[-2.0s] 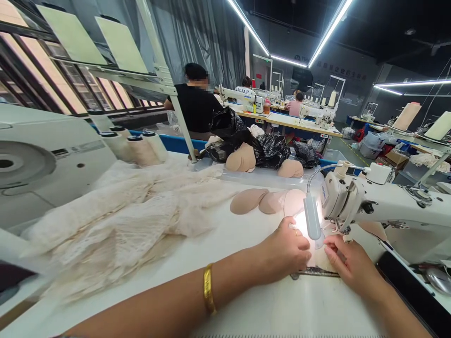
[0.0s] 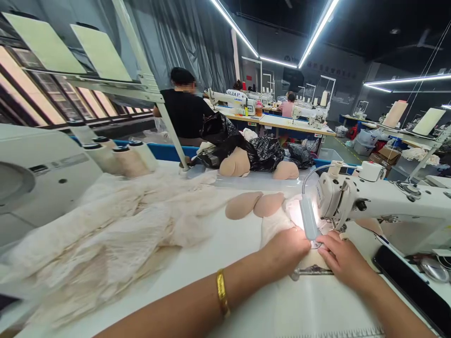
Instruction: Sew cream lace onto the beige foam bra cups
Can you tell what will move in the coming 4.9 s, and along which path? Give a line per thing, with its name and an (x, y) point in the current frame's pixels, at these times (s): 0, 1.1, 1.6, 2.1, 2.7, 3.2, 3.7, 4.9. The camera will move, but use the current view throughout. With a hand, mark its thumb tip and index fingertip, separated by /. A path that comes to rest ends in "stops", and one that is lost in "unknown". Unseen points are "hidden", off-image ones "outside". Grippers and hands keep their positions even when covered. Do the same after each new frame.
lace-covered beige bra cup: (282, 225) outside hidden hidden hidden hidden hidden hidden
cream lace piece: hidden hidden (166, 230) (271, 330) outside outside (304, 296) (279, 296)
orange-handled thread snips: hidden (360, 323) (360, 323) (360, 323) (362, 267) (301, 287) (382, 281) (382, 281)
left hand: (301, 253)/(301, 257) outside (176, 248)/(185, 238) (272, 337)/(271, 299) (281, 304)/(290, 288) (292, 314)/(300, 278) (298, 275)/(303, 271) (265, 216)/(261, 217)
right hand: (323, 248)/(317, 249) outside unknown

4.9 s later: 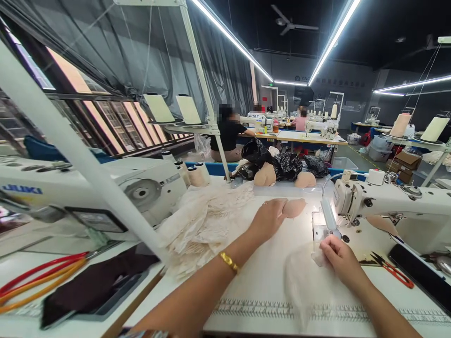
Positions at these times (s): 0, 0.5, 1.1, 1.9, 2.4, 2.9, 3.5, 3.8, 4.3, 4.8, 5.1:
cream lace piece: (307, 277) (305, 279) (299, 290) (316, 249) (319, 250) (320, 247) (323, 240) (317, 230) (312, 227) (323, 244) (310, 260)
beige foam bra cup: (276, 207) (277, 208) (294, 275) (313, 251) (319, 252) (321, 249) (324, 242) (320, 233) (317, 230) (323, 246) (313, 261)
left hand: (291, 216)/(287, 217) (284, 207)/(282, 211) (321, 279)/(327, 250) (307, 255)/(308, 261) (318, 252)/(314, 259) (320, 251)/(318, 259) (325, 244)/(321, 251) (327, 240)/(322, 247) (326, 238)/(323, 242) (327, 254)/(329, 255) (313, 268)/(319, 272)
right hand: (320, 243)/(325, 257) (320, 240)/(321, 254) (315, 264)/(312, 267) (329, 250)/(321, 256) (340, 254)/(327, 257) (340, 254)/(327, 257) (339, 250)/(330, 250) (341, 248)/(332, 249) (342, 248)/(332, 249) (332, 243)/(329, 234) (325, 273)/(328, 249)

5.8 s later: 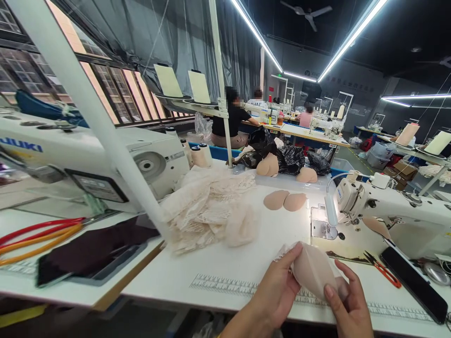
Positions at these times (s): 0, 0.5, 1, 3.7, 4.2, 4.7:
cream lace piece: (309, 269) (312, 265) (322, 278) (330, 246) (331, 246) (326, 236)
beige foam bra cup: (314, 269) (318, 268) (320, 243) (326, 235) stops
left hand: (300, 244)/(303, 243) (322, 257)/(320, 248) unknown
right hand: (330, 284)/(335, 263) (330, 289)/(335, 257) (330, 244)/(321, 248) (345, 239)/(336, 237) (346, 239)/(335, 237) (335, 249)/(326, 235)

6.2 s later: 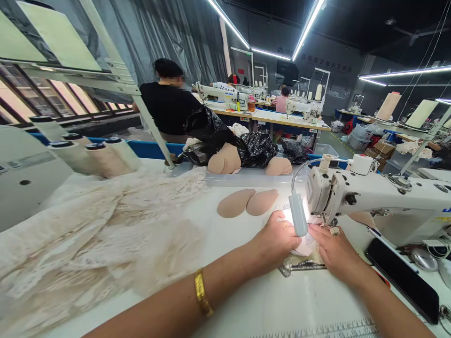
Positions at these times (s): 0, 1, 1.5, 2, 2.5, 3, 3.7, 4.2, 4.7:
cream lace piece: (306, 242) (306, 239) (294, 227) (286, 215) (298, 216) (292, 215) stops
beige foam bra cup: (304, 238) (304, 235) (294, 226) (289, 213) (298, 214) (292, 214) stops
cream lace piece: (173, 255) (173, 255) (173, 255) (173, 255) (225, 275) (214, 312) outside (260, 327) (267, 324)
right hand: (325, 246)/(306, 228) (327, 235)/(318, 231) (323, 254)/(313, 261) (319, 246)/(307, 244) (322, 246)/(314, 244) (306, 261)/(298, 265) outside/(238, 334) (269, 327)/(267, 294) (284, 276)/(286, 284)

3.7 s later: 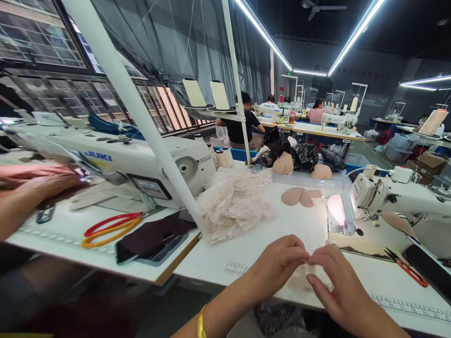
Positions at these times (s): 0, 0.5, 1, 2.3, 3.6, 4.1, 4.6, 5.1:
cream lace piece: (304, 275) (317, 270) (320, 272) (316, 252) (322, 233) (332, 237) (331, 234) (331, 232)
beige foam bra cup: hidden hidden (312, 197) (297, 196) (322, 233) (333, 236) (334, 234) (335, 232)
left hand: (302, 259)/(310, 261) (310, 254)/(303, 256) unknown
right hand: (308, 279)/(304, 270) (328, 264)/(321, 253) (332, 244)/(331, 254) (339, 225)/(335, 230) (341, 234)/(333, 238) (351, 243)/(339, 244) stops

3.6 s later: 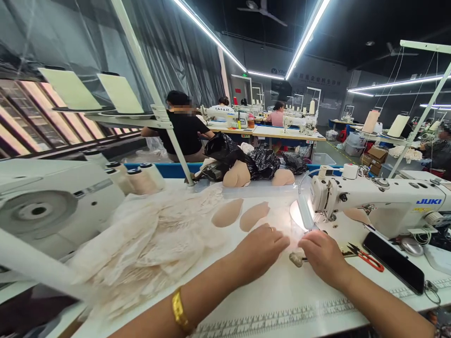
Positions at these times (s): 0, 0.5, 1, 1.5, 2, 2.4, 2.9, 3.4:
cream lace piece: (289, 249) (301, 248) (300, 246) (299, 243) (293, 227) (289, 223) (286, 220) (295, 234)
beige foam bra cup: (285, 252) (300, 249) (301, 246) (302, 244) (298, 231) (295, 228) (293, 226) (300, 239)
left hand: (280, 252)/(276, 262) (295, 248)/(292, 259) (295, 249)/(293, 259) (300, 250)/(296, 260) (307, 238)/(303, 242) (306, 239)/(303, 241) (305, 233)/(301, 240) (307, 248)/(309, 236)
right hand: (308, 244)/(300, 252) (320, 250)/(307, 255) (321, 249)/(307, 252) (322, 250)/(308, 254) (320, 247)/(309, 246) (321, 247)/(310, 246) (320, 245)/(309, 244) (310, 244)/(305, 234)

